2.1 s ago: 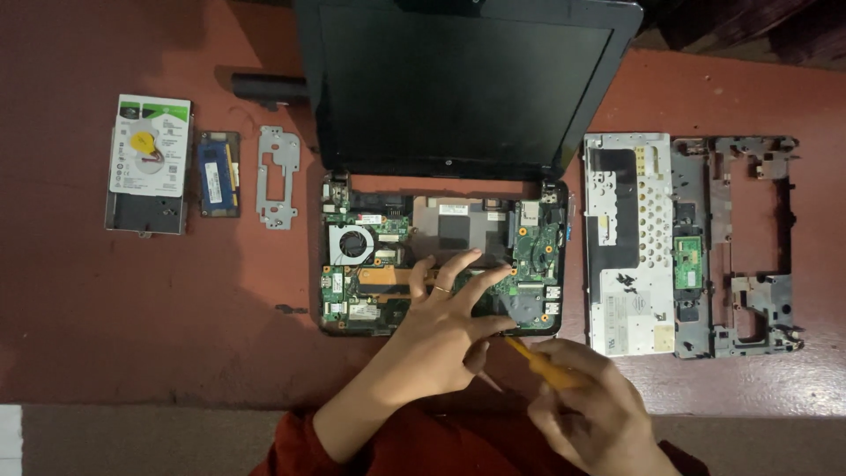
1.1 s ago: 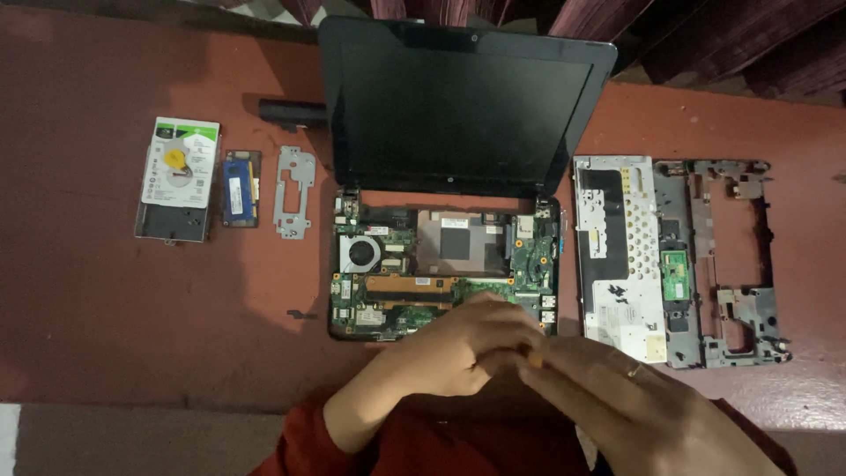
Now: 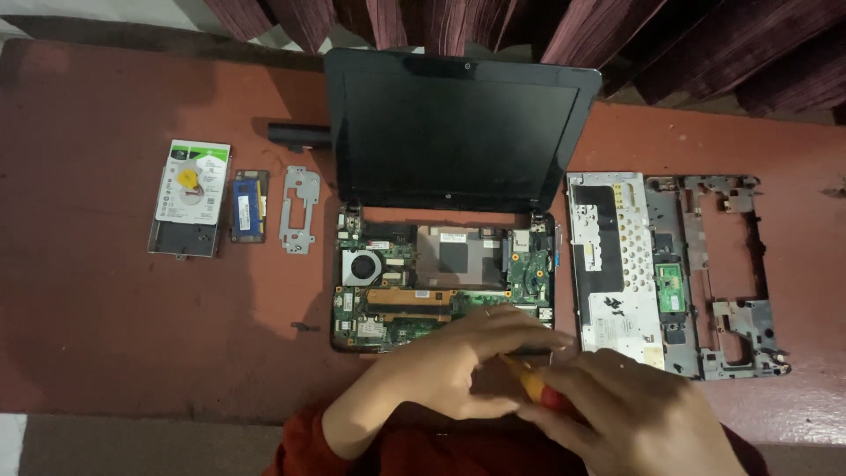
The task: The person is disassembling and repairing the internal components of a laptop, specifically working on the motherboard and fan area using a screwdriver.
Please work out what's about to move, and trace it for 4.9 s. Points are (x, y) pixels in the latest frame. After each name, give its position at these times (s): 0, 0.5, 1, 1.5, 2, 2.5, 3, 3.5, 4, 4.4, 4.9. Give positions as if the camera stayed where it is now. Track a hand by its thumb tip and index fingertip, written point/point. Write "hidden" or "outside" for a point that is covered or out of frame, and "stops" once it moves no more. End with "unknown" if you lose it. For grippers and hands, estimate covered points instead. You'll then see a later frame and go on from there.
yellow screwdriver with red cap: (533, 383) (529, 374) (535, 382) (526, 368) (523, 377) (635, 333) (577, 328) (553, 317) stops
small dark bracket: (305, 327) (305, 327) (305, 327) (305, 327) (305, 327) (305, 327) (306, 327) (349, 332) (394, 338) stops
left hand: (524, 401)/(565, 342) (524, 374)/(546, 369) (539, 388)/(532, 376) (514, 368)/(532, 380) (511, 408)/(532, 359) (290, 341)/(279, 310) (295, 331)/(300, 322) (293, 325)/(295, 329) (377, 343)/(377, 337) (381, 350)/(372, 345) (377, 345)/(369, 341)
right hand: (526, 417)/(540, 383) (552, 425)/(528, 359) (509, 397)/(565, 383) (534, 451)/(520, 377) (509, 388)/(539, 349) (649, 298)/(678, 276) (580, 293)/(607, 290) (533, 311)/(542, 283) (419, 345)/(405, 332) stops

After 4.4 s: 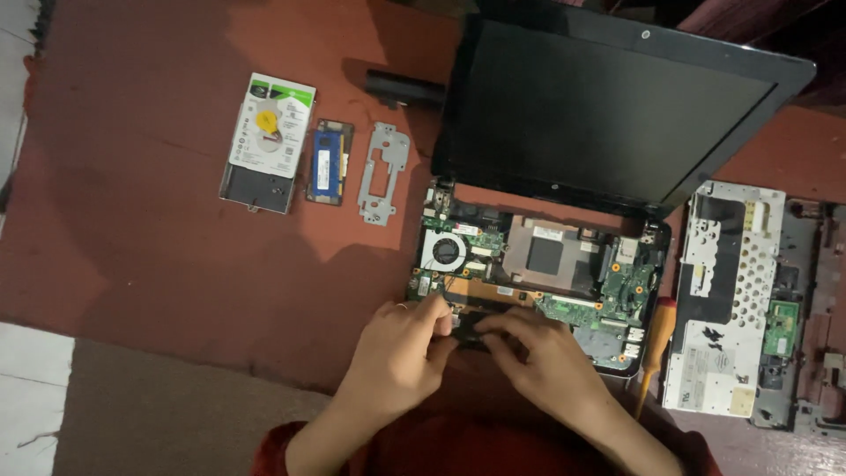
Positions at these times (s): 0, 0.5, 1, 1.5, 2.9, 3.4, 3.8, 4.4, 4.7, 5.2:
left hand: (446, 340)/(440, 334) (442, 333)/(437, 330) (448, 338)/(443, 329) (457, 339)/(427, 338) (441, 350)/(436, 346) (442, 345)/(433, 339) (433, 348)/(442, 337) (426, 355)/(443, 342) (430, 353)/(446, 341) (429, 356)/(433, 352)

